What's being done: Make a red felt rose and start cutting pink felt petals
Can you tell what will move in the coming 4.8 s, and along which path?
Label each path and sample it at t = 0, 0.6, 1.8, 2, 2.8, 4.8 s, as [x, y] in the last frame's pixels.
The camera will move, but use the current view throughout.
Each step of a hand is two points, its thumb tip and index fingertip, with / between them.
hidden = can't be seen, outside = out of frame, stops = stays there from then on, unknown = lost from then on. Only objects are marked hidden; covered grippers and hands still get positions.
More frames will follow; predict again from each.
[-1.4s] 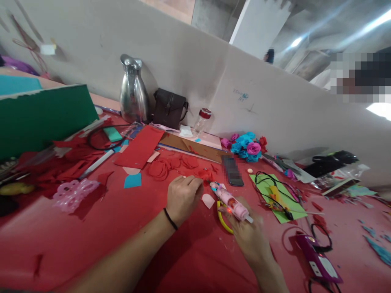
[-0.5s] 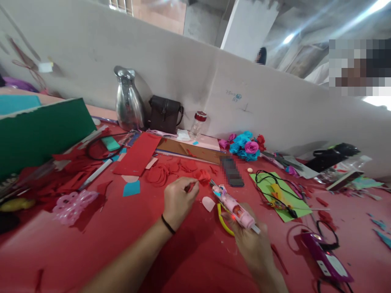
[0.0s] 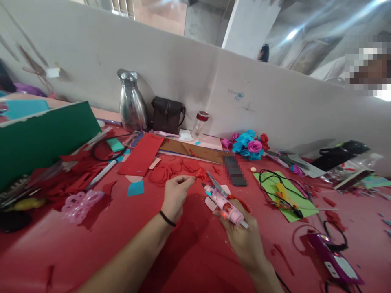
pink hot glue gun: [225, 206] [223, 200] [223, 201] [223, 200] [255, 204] [271, 223]
right hand: [217, 210]/[219, 208] [216, 204]/[218, 205] [215, 204]/[217, 201] [214, 205]/[217, 200] [250, 209]/[252, 207] [215, 181]/[211, 180]

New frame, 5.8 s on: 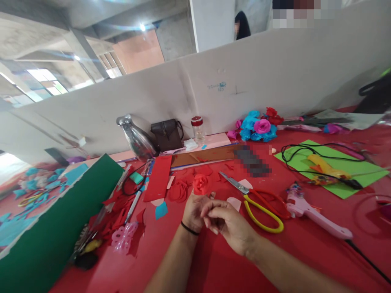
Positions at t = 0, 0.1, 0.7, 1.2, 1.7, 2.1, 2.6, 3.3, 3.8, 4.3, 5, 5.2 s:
red felt rose: [201, 184] [201, 185] [208, 188] [208, 188] [211, 192] [214, 197] [217, 206] [217, 206] [220, 195] [213, 183] [217, 191] [217, 191]
left hand: [207, 190]/[208, 186] [210, 191]/[207, 184] [210, 192]/[207, 181] [208, 194]/[205, 179] [209, 200]/[207, 188] [213, 202]/[215, 188] [212, 206]/[215, 203] [212, 206]/[215, 203] [218, 202]/[219, 196] [211, 190]/[207, 184] [217, 196]/[213, 187] [217, 195]/[213, 187]
right hand: [208, 214]/[205, 216] [215, 205]/[215, 208] [225, 184]/[224, 188] [227, 183]/[229, 194] [220, 194]/[229, 206] [220, 186]/[222, 191] [218, 194]/[222, 199] [222, 191]/[225, 195] [228, 181]/[228, 180] [229, 181]/[228, 181] [225, 189]/[226, 189] [225, 189]/[225, 190]

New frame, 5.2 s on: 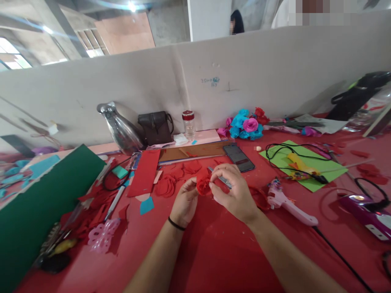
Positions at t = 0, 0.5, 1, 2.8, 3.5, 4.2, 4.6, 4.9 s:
red felt rose: [205, 186] [204, 186] [206, 185] [203, 177] [194, 174] [200, 180] [196, 181] [190, 178]
left hand: [205, 189]/[201, 182] [205, 191]/[202, 183] [206, 193]/[204, 184] [203, 186]/[200, 183] [197, 182]/[195, 179] [197, 187]/[200, 184] [202, 185]/[199, 185] [199, 183]/[196, 182]
right hand: [213, 184]/[213, 184] [212, 184]/[210, 185] [212, 182]/[208, 184] [215, 181]/[215, 189] [212, 180]/[211, 186] [201, 189]/[199, 196] [189, 211]/[187, 220] [198, 198]/[198, 205]

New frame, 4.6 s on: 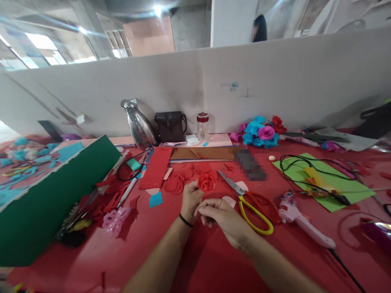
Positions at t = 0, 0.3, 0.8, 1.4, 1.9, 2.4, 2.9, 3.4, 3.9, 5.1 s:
red felt rose: [206, 182] [201, 178] [209, 175] [208, 181] [209, 181] [211, 176] [215, 176] stops
left hand: [212, 187]/[209, 187] [210, 185]/[206, 183] [215, 186]/[210, 185] [213, 186]/[212, 188] [211, 185]/[211, 187] [210, 185]/[209, 187] [215, 188]/[216, 187] [214, 189]/[217, 189] [213, 191]/[217, 194] [210, 192]/[210, 199]
right hand: [199, 210]/[196, 219] [209, 199]/[208, 206] [217, 185]/[217, 184] [213, 188]/[215, 186] [218, 186]/[218, 184] [220, 188]/[218, 184] [220, 184]/[219, 182] [221, 185]/[219, 186] [219, 186]/[217, 184] [220, 191]/[216, 188]

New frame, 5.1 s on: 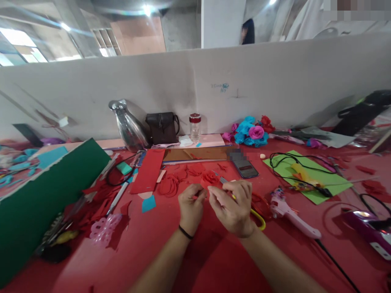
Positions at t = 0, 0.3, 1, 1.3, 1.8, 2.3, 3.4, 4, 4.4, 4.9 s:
red felt rose: [210, 178] [203, 178] [206, 180] [206, 181] [205, 185] [207, 187] [208, 189] [208, 189] [205, 185] [205, 187]
left hand: [204, 193]/[205, 200] [205, 187]/[206, 192] [207, 189]/[208, 192] [207, 190]/[207, 195] [208, 188]/[209, 191] [213, 192]/[214, 190] [212, 193]/[211, 197] [212, 194]/[213, 191] [209, 190]/[208, 192] [207, 189]/[207, 193]
right hand: [214, 191]/[210, 189] [224, 186]/[220, 176] [217, 189]/[212, 187] [215, 193]/[212, 194] [216, 186]/[216, 190] [222, 181]/[222, 191] [221, 181]/[223, 187] [217, 181]/[217, 186] [221, 179]/[224, 186] [216, 185]/[218, 191]

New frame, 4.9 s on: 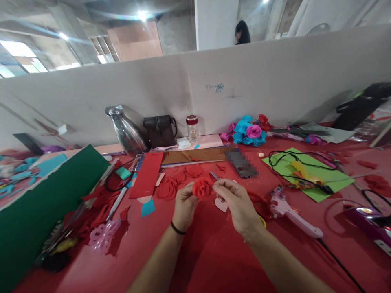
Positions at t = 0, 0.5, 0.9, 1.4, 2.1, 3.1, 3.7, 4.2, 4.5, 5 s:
pink hot glue gun: [289, 211] [289, 211] [289, 211] [289, 211] [289, 211] [289, 210] [294, 182] [233, 183] [230, 186] [227, 188]
red felt rose: [202, 189] [200, 189] [211, 198] [213, 201] [214, 195] [195, 181] [192, 174] [198, 177] stops
left hand: [205, 191]/[205, 195] [205, 192]/[204, 198] [213, 197]/[211, 208] [212, 198]/[211, 209] [212, 197]/[212, 202] [201, 189]/[197, 189] [198, 183]/[196, 185] [197, 186]/[195, 187] [199, 188]/[198, 188] [200, 189]/[199, 189]
right hand: [213, 187]/[216, 193] [216, 185]/[219, 192] [213, 189]/[210, 191] [216, 185]/[214, 196] [226, 172]/[222, 184] [301, 225]/[298, 215] [279, 191]/[277, 190] [230, 194]/[228, 196] [227, 198]/[229, 197] [224, 197]/[225, 196]

